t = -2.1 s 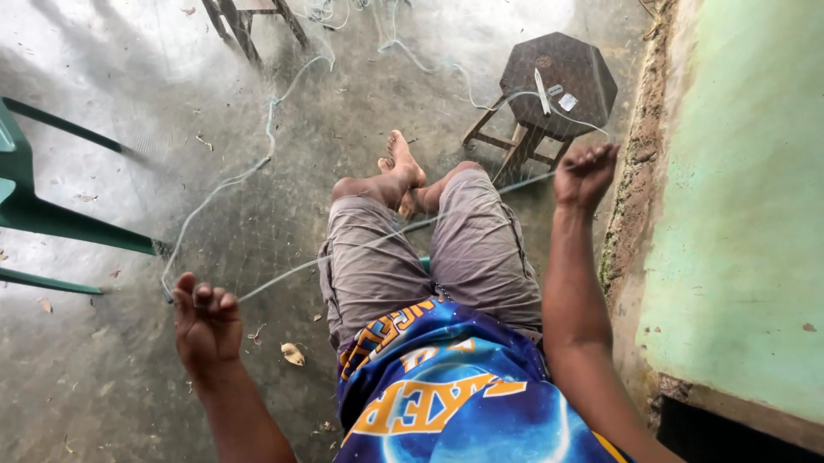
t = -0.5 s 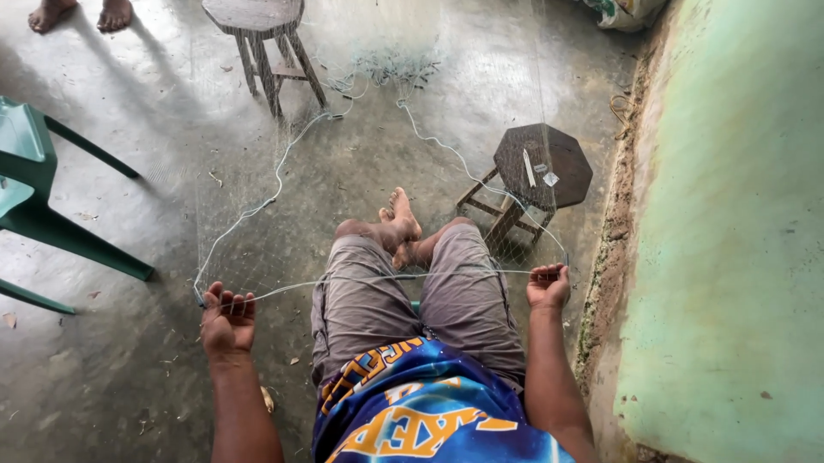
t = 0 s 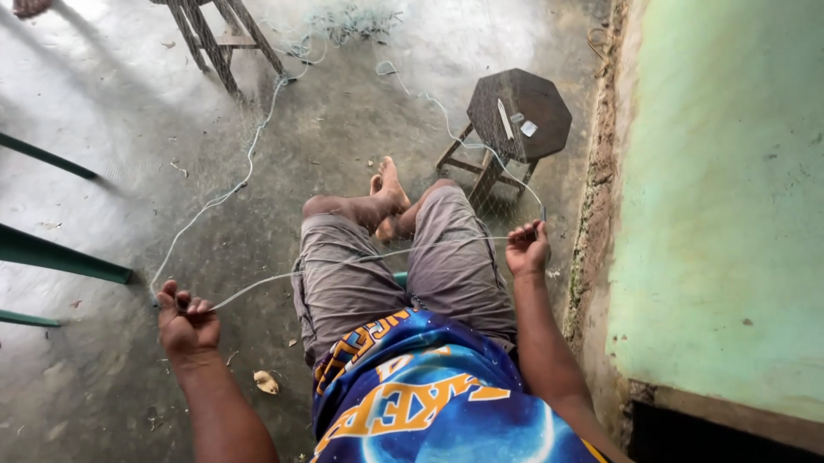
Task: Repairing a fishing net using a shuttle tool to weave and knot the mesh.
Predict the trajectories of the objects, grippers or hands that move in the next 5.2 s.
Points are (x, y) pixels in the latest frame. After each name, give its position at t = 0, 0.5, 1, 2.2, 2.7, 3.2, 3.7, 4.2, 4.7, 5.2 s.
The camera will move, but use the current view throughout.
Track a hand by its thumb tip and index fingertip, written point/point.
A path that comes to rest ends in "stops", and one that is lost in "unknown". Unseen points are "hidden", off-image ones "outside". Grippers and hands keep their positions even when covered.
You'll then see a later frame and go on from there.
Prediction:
clear fishing net with pale blue rope: (360, 258) (366, 259) (360, 262) (382, 222) (362, 185) (374, 252) (382, 259) (369, 252) (386, 258) (384, 243)
left hand: (157, 291)/(169, 283) (155, 295)/(166, 286) (156, 308)/(161, 296) (341, 262)/(383, 263) (288, 297)/(303, 293) (241, 268)/(237, 270) (282, 279)/(278, 273) (275, 255)/(278, 256) (289, 251)/(293, 238) (254, 252)/(228, 232)
right hand: (543, 220)/(536, 220) (551, 217)/(544, 218) (554, 216)/(546, 217) (444, 237)/(435, 240) (466, 174)/(453, 167) (504, 208)/(497, 204) (506, 206)/(496, 204) (497, 216)/(486, 216) (499, 212)/(488, 211) (528, 207)/(519, 206)

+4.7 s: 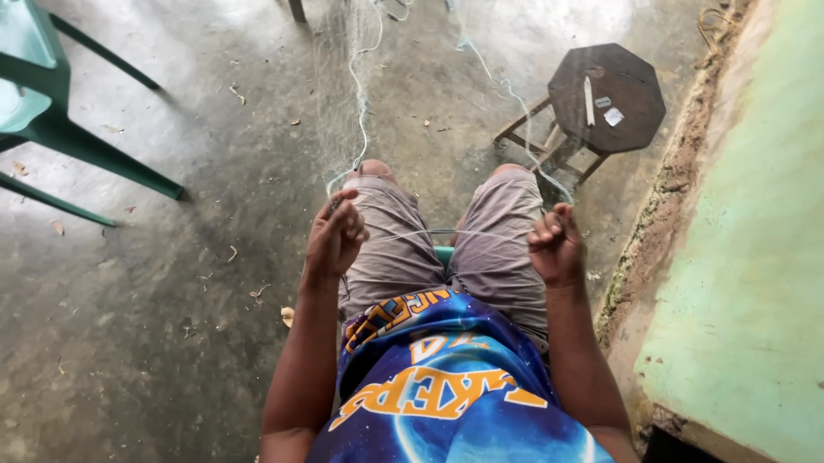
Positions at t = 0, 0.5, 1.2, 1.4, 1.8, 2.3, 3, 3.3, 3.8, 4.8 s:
clear fishing net with pale blue rope: (440, 231) (442, 216) (437, 226) (430, 221) (440, 210) (462, 239) (460, 219) (467, 229) (458, 237) (459, 252)
left hand: (345, 205)/(351, 192) (311, 199)/(289, 173) (306, 214)/(278, 186) (302, 214)/(274, 187) (326, 219)/(310, 194) (388, 235)/(371, 213) (379, 210)/(366, 197) (384, 230)/(378, 215) (396, 235)/(383, 207) (419, 237)/(407, 218)
right hand: (571, 207)/(560, 204) (605, 208)/(596, 205) (578, 215)/(565, 212) (563, 221)/(557, 219) (591, 203)/(582, 207) (580, 213)/(569, 204) (608, 203)/(600, 200) (592, 195)/(576, 191) (564, 205)/(558, 212) (518, 232)/(511, 230)

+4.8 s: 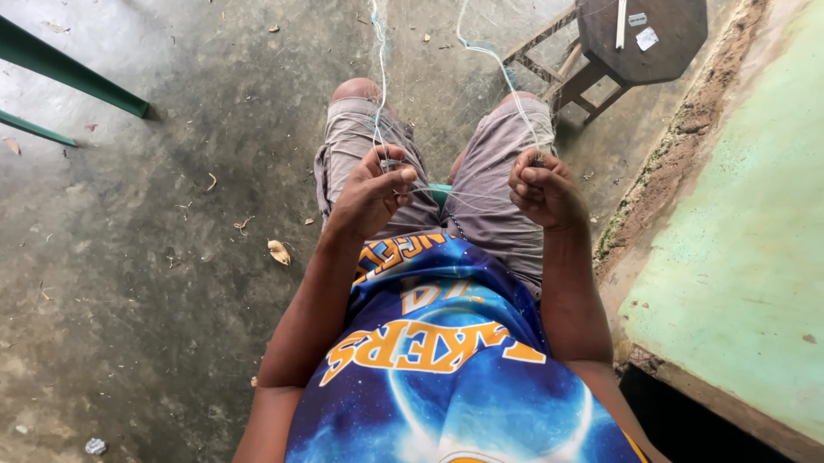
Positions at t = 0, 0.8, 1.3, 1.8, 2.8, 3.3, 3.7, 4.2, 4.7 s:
clear fishing net with pale blue rope: (457, 193) (423, 144) (434, 143) (457, 175) (433, 92) (443, 33) (457, 22) (464, 30) outside
left hand: (414, 175)/(400, 152) (430, 175)/(411, 151) (426, 168)/(412, 151) (395, 155)/(383, 143) (361, 122)/(381, 129) (390, 136)/(401, 152) (364, 71)/(376, 61) (419, 41)/(420, 34) (418, 16)/(411, 12)
right hand: (525, 173)/(517, 170) (439, 197)/(435, 182) (456, 179)/(456, 177) (533, 141)/(518, 138) (499, 154)/(485, 147) (519, 112)/(530, 92) (591, 75)/(574, 74) (548, 111)/(535, 110) (499, 81)/(492, 84)

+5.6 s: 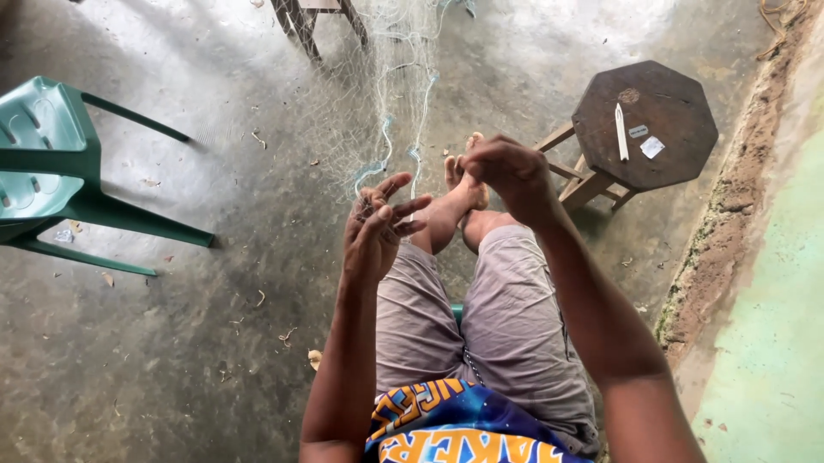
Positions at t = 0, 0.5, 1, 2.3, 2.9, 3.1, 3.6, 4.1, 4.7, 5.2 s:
clear fishing net with pale blue rope: (393, 129) (409, 125) (405, 122) (409, 121) (405, 128) (401, 130) (407, 143) (413, 142) (410, 139) (424, 242)
left hand: (387, 208)/(382, 207) (384, 207)/(378, 202) (411, 209)/(385, 200) (401, 206)/(376, 199) (397, 207)/(374, 200) (404, 206)/(382, 201) (403, 206)/(381, 200) (395, 206)/(374, 198) (375, 228)/(362, 222) (312, 253)/(309, 242)
right hand: (460, 174)/(457, 170) (478, 184)/(479, 167) (411, 188)/(412, 171) (412, 166)/(410, 162) (446, 188)/(445, 176) (419, 190)/(418, 174) (463, 149)/(462, 161) (410, 205)/(407, 197) (472, 179)/(455, 195) (556, 183)/(541, 179)

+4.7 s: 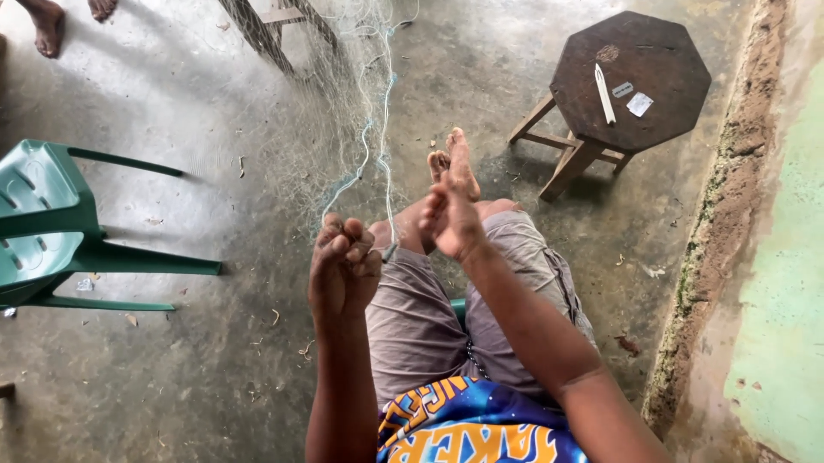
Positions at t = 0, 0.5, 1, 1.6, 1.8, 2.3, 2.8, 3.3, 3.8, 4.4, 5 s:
clear fishing net with pale blue rope: (364, 148) (407, 245) (444, 272) (440, 279) (432, 279) (446, 242) (424, 198) (369, 188) (372, 191) (407, 229) (440, 260)
left hand: (344, 243)/(332, 239) (299, 272)/(293, 263) (332, 286)/(332, 276) (325, 299)/(329, 289) (313, 297)/(314, 288) (342, 288)/(347, 281) (407, 288)/(417, 280) (383, 307)/(388, 305) (361, 298)/(366, 296) (343, 413)/(342, 416) (289, 300)/(291, 291)
right hand: (446, 173)/(432, 192) (533, 163)/(517, 161) (572, 232)/(554, 227) (577, 232)/(560, 225) (576, 236)/(558, 229) (555, 251)/(538, 245) (474, 266)/(461, 264) (398, 173)/(405, 175) (522, 176)/(517, 200) (494, 148)/(452, 160) (628, 211)/(612, 210)

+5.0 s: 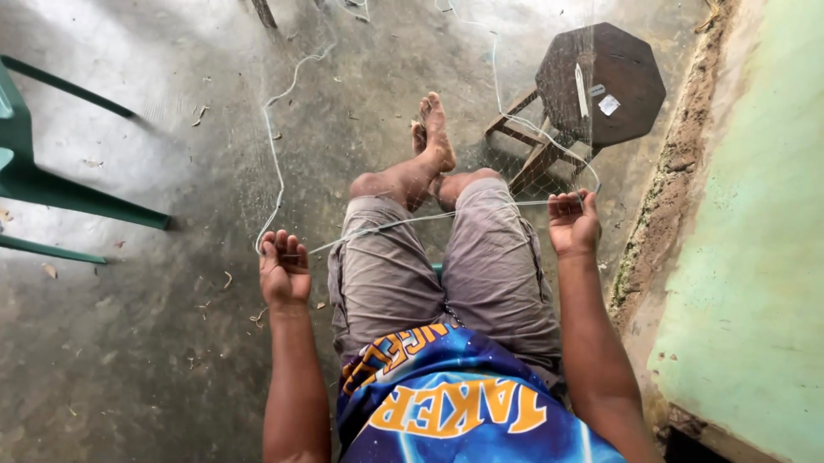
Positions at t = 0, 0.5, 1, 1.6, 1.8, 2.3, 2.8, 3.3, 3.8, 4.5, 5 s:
clear fishing net with pale blue rope: (425, 219) (422, 223) (425, 226) (431, 227) (432, 242) (431, 220) (432, 248) (425, 253) (417, 250) (422, 235) (423, 233)
left hand: (263, 246)/(268, 236) (251, 252)/(253, 241) (252, 253)/(255, 242) (262, 243)/(273, 232) (336, 274)/(330, 254) (313, 254)/(317, 251) (373, 281)/(367, 277) (379, 266)/(369, 243) (379, 267)/(375, 264) (366, 240)/(375, 234) (396, 240)/(376, 226)
right hand: (596, 192)/(583, 190) (612, 187)/(599, 185) (615, 190)/(603, 188) (623, 174)/(602, 175) (535, 204)/(539, 192) (572, 187)/(564, 189) (519, 222)/(506, 222) (490, 235)/(483, 216) (478, 229)/(473, 229) (494, 214)/(488, 213) (493, 220)/(489, 219)

